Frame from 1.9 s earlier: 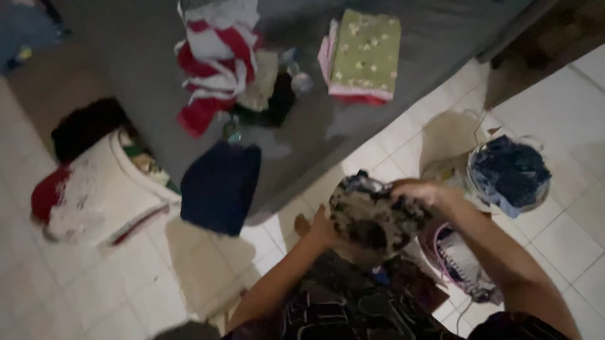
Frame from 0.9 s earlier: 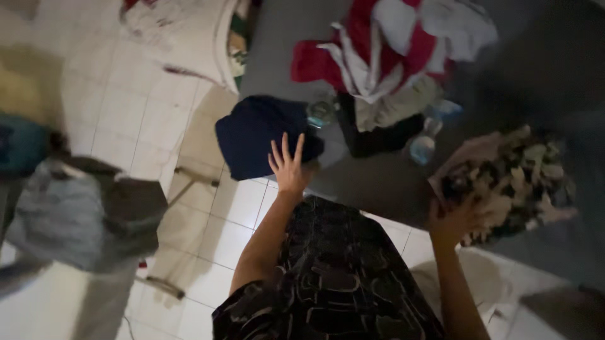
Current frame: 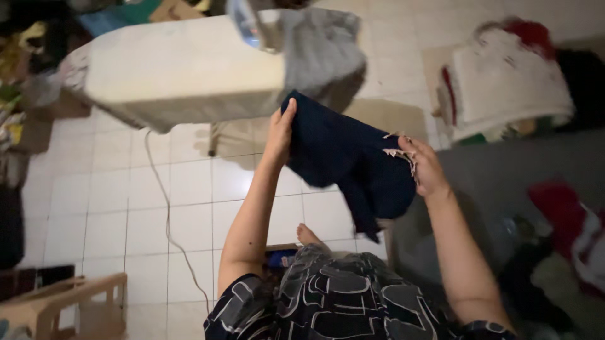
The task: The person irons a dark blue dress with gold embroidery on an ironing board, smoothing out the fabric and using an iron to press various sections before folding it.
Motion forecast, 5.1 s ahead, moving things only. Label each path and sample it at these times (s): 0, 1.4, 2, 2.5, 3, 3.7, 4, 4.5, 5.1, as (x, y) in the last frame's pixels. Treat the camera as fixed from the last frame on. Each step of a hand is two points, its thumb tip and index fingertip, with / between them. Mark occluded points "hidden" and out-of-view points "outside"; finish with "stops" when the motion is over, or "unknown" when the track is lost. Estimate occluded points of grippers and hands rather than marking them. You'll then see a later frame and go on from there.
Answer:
dark blue dress with gold embroidery: (352, 159) (191, 166) (160, 134) (163, 136) (101, 97) (81, 35) (206, 95) (238, 127) (238, 131)
left hand: (291, 101)/(302, 105) (124, 194)/(109, 190) (96, 3)/(110, 14) (118, 24)/(128, 27) (1, 57)/(14, 50) (38, 1)/(48, 0) (180, 71)/(160, 57) (253, 152)/(246, 127) (254, 156)/(247, 131)
right hand: (404, 139)/(391, 140) (340, 182)/(343, 174) (304, 129)/(334, 108) (185, 183)/(202, 161) (271, 156)/(273, 138) (286, 78)/(301, 50) (280, 94)/(286, 83) (259, 126)/(263, 125) (267, 127)/(269, 126)

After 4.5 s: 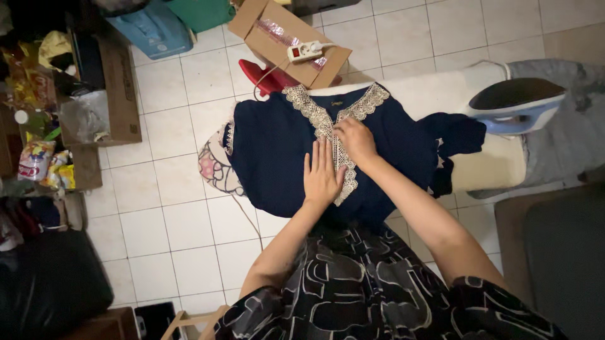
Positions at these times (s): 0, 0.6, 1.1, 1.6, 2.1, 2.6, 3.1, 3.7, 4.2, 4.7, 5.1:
dark blue dress with gold embroidery: (340, 156) (340, 158) (347, 158) (325, 139) (350, 149) (348, 209) (241, 265) (325, 242) (348, 135) (341, 140) (319, 156)
left hand: (346, 165)/(327, 141) (348, 169)/(330, 145) (336, 178)/(331, 161) (218, 202)/(220, 196) (280, 153)/(254, 132) (251, 259)/(253, 258) (130, 333)/(117, 317) (175, 296)/(186, 287) (167, 45)/(112, 19) (256, 159)/(246, 162) (220, 187)/(223, 191)
right hand: (334, 131)/(336, 128) (341, 129)/(343, 127) (304, 134)/(308, 121) (232, 151)/(238, 129) (306, 215)/(295, 208) (341, 186)/(337, 183) (327, 150)/(325, 151) (478, 182)/(479, 176) unknown

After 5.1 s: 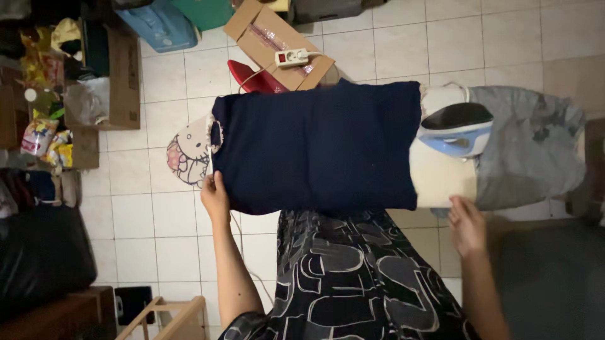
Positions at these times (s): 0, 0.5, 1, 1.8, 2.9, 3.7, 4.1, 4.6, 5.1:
dark blue dress with gold embroidery: (317, 146) (318, 153) (328, 167) (341, 167) (367, 175) (362, 148) stops
blue and white iron: (456, 130) (456, 130) (456, 130) (386, 133) (222, 178) (225, 200) (232, 200) (251, 196) (246, 140)
left hand: (218, 172)/(221, 177) (214, 181)/(220, 188) (232, 205)/(232, 208) (229, 131)/(227, 135) (268, 184)/(266, 187) (249, 207)/(251, 205) (244, 224)/(247, 220) (240, 235)/(242, 230) (249, 217)/(250, 213)
right hand: (452, 194)/(445, 193) (415, 175)/(410, 175) (436, 220)/(440, 222) (461, 100)/(471, 92) (264, 150)/(254, 141) (265, 176)/(256, 166) (267, 188)/(255, 179) (284, 193)/(271, 187) (262, 134)/(253, 122)

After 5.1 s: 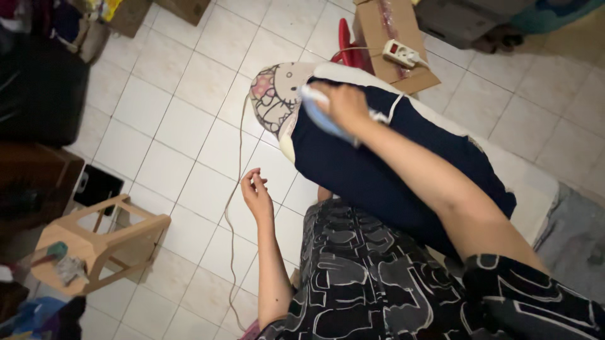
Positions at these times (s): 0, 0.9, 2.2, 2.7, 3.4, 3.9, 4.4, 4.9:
dark blue dress with gold embroidery: (392, 170) (392, 170) (392, 170) (392, 170) (392, 170) (392, 170) (371, 167) (375, 168)
blue and white iron: (331, 111) (391, 101) (464, 151) (436, 162) (457, 221) (434, 201) (438, 205) (438, 205)
left hand: (255, 176)/(257, 172) (331, 98)/(331, 75) (341, 119)/(335, 94) (335, 110)/(327, 87) (322, 97)/(303, 82) (493, 169)/(502, 164) (473, 179)/(480, 180) (476, 179)/(491, 190)
right hand: (315, 105)/(311, 89) (383, 99)/(381, 82) (461, 136)/(469, 121) (435, 146)/(445, 133) (452, 212)/(462, 196) (430, 190)/(444, 179) (449, 224)/(457, 226) (471, 226)/(496, 230)

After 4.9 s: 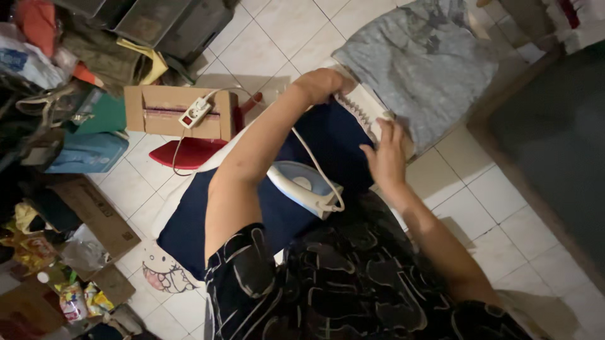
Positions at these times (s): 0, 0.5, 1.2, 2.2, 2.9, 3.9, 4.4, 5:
dark blue dress with gold embroidery: (269, 194) (274, 195) (283, 183) (283, 183) (284, 186) (286, 167) stops
blue and white iron: (304, 187) (313, 180) (368, 142) (286, 115) (259, 143) (286, 184) (282, 208) (245, 230)
left hand: (331, 99)/(348, 89) (339, 87)/(351, 80) (286, 116)/(277, 103) (233, 136)/(222, 136) (210, 168)/(201, 168) (188, 204)/(182, 204) (173, 223)/(158, 220) (170, 269)/(164, 269)
right hand: (357, 147)/(372, 127) (293, 181)/(281, 161) (359, 134)/(356, 115) (284, 123)/(266, 115) (265, 156)/(245, 157) (296, 197)/(276, 198) (286, 220)/(269, 217) (243, 244)/(229, 246)

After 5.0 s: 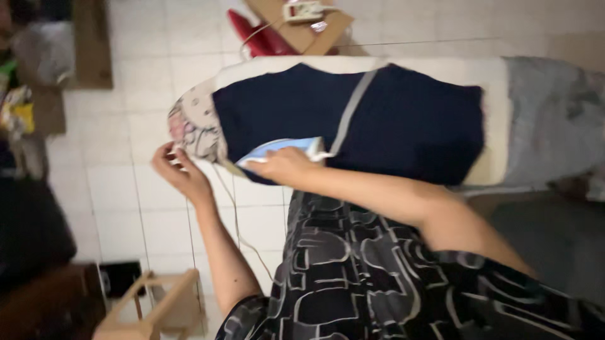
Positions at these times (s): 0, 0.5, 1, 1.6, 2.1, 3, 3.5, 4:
dark blue dress with gold embroidery: (350, 127) (350, 127) (350, 127) (350, 127) (332, 104) (349, 104) (334, 116) (341, 101)
blue and white iron: (282, 156) (465, 113) (489, 149) (522, 144) (579, 82) (595, 63) stops
left hand: (179, 150)/(172, 146) (261, 131)/(253, 118) (240, 112)/(222, 96) (239, 149)/(210, 154) (228, 143)/(222, 149) (195, 50)/(197, 48) (247, 143)/(232, 145) (232, 161)/(235, 175)
right hand: (267, 169)/(251, 163) (440, 111)/(444, 93) (461, 139)/(471, 122) (491, 128)/(500, 112) (517, 95)/(545, 85) (549, 10)/(544, 7) (442, 122)/(455, 123) (468, 127)/(465, 132)

